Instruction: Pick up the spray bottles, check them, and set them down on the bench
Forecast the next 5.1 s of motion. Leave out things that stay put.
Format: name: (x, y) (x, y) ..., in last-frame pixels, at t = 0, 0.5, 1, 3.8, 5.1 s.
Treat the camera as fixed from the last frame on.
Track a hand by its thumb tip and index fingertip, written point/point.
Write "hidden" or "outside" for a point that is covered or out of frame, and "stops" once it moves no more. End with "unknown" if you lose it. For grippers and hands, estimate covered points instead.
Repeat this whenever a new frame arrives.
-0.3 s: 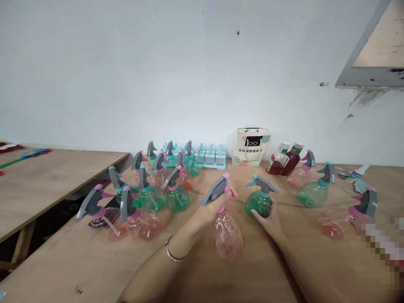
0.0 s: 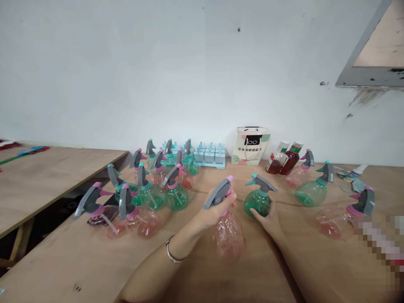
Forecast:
pink spray bottle: (228, 225) (231, 225) (228, 223) (175, 212) (175, 212)
green spray bottle with teal and grey head: (259, 199) (259, 198) (259, 201) (229, 209) (229, 222)
pink spray bottle: (340, 218) (340, 218) (340, 218) (340, 218) (263, 205)
left hand: (242, 194)/(234, 200) (240, 191)/(234, 199) (241, 191)/(235, 197) (241, 183)/(236, 181) (243, 185)/(241, 191)
right hand: (251, 207)/(265, 194) (251, 208)/(265, 194) (251, 208)/(264, 195) (337, 202)/(374, 202) (256, 209)/(262, 199)

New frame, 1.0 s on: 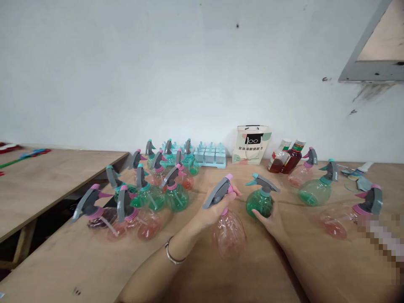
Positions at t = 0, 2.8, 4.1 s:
pink spray bottle: (228, 224) (174, 213) (174, 213)
green spray bottle with teal and grey head: (260, 199) (229, 209) (228, 224)
pink spray bottle: (345, 220) (345, 220) (265, 204)
left hand: (242, 190)/(235, 196) (241, 181)/(237, 180) (243, 184)/(241, 190)
right hand: (252, 207)/(265, 193) (341, 200)/(380, 200) (257, 207)/(263, 197)

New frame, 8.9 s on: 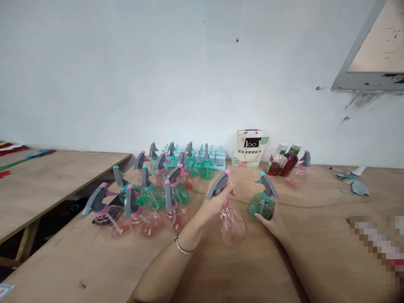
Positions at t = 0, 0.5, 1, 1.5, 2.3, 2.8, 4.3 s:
pink spray bottle: (230, 216) (230, 218) (233, 211) (236, 216) (204, 177) stops
pale green spray bottle with teal and grey head: (263, 201) (263, 201) (263, 201) (262, 202) (261, 201) (251, 201) (229, 198)
pink spray bottle: (298, 173) (298, 173) (298, 173) (298, 173) (298, 173) (298, 173) (263, 194)
left hand: (239, 183)/(234, 191) (243, 189)/(237, 196) (243, 186)/(238, 193) (248, 190)/(242, 196) (214, 178)/(200, 167) (243, 197)/(227, 175) (233, 180)/(233, 175)
right hand: (255, 212)/(266, 197) (255, 212)/(266, 196) (255, 212)/(266, 196) (255, 212)/(266, 197) (254, 212)/(265, 196) (244, 217)/(254, 195) (254, 212)/(263, 195)

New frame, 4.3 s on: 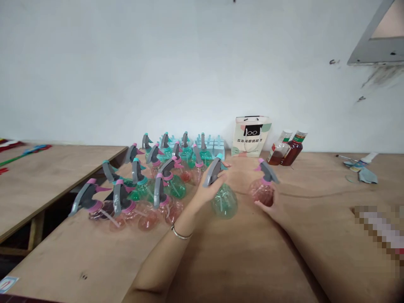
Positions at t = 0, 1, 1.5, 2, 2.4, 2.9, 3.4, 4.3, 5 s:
pale green spray bottle with teal and grey head: (223, 194) (222, 199) (224, 199) (220, 204) (205, 199) (197, 194) stops
pink spray bottle: (263, 188) (252, 196) (251, 196) (251, 197) (254, 200) (258, 202) (251, 229) (214, 221) (211, 223)
left hand: (229, 173)/(229, 168) (232, 177)/(232, 175) (229, 174)/(227, 179) (236, 179)/(233, 184) (216, 177)/(214, 174) (210, 189)/(181, 179) (255, 199)/(240, 176) (238, 172)/(237, 182) (254, 190)/(249, 190)
right hand: (254, 204)/(263, 186) (246, 207)/(256, 188) (247, 207)/(256, 188) (247, 208)/(255, 188) (246, 207)/(256, 188) (246, 208)/(257, 188) (241, 231)/(242, 198) (249, 207)/(251, 191) (248, 208)/(247, 198)

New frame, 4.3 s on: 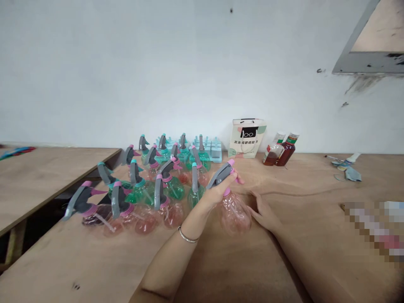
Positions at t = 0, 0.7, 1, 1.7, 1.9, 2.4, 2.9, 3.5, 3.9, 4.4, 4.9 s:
pale green spray bottle with teal and grey head: (197, 192) (197, 192) (197, 192) (197, 192) (197, 192) (197, 192) (203, 190) (208, 193) stops
pink spray bottle: (234, 206) (230, 208) (231, 209) (245, 202) (239, 214) (253, 211) (249, 203) (244, 222) (248, 226) (249, 221) (248, 204)
left hand: (239, 170)/(237, 180) (254, 187)/(249, 188) (248, 180)/(243, 185) (260, 197)/(242, 180) (252, 197)/(238, 175) (194, 202)/(179, 193) (212, 196)/(197, 181) (216, 202)/(201, 186) stops
right hand: (247, 206)/(249, 190) (246, 207)/(244, 197) (246, 207)/(244, 198) (241, 209)/(243, 180) (235, 204)/(232, 175) (246, 183)/(237, 180) (245, 175)/(240, 175) (234, 180)/(231, 187) (238, 178)/(233, 186) (239, 175)/(239, 187) (246, 168)/(242, 174)

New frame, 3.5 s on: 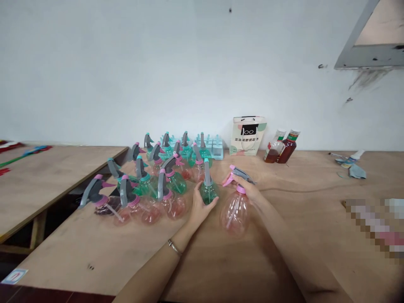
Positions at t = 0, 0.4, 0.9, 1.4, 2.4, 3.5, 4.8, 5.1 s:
pink spray bottle: (199, 166) (199, 166) (199, 166) (199, 166) (199, 166) (199, 166) (206, 184) (206, 184)
pale green spray bottle with teal and grey head: (208, 188) (208, 188) (208, 188) (208, 188) (209, 188) (232, 207) (236, 213) (238, 216)
pink spray bottle: (235, 208) (239, 211) (240, 207) (242, 194) (294, 162) (289, 158) stops
left hand: (216, 197)/(201, 182) (215, 197)/(202, 182) (215, 197)/(202, 182) (215, 197)/(202, 182) (215, 198)/(202, 182) (238, 230)/(226, 195) (216, 194)/(206, 181) (216, 195)/(206, 181)
right hand: (231, 174)/(229, 181) (235, 172)/(231, 181) (236, 169)/(236, 181) (243, 163)/(240, 170) (281, 169)/(302, 169) (223, 188)/(218, 178) (232, 176)/(229, 183) (231, 179)/(228, 184)

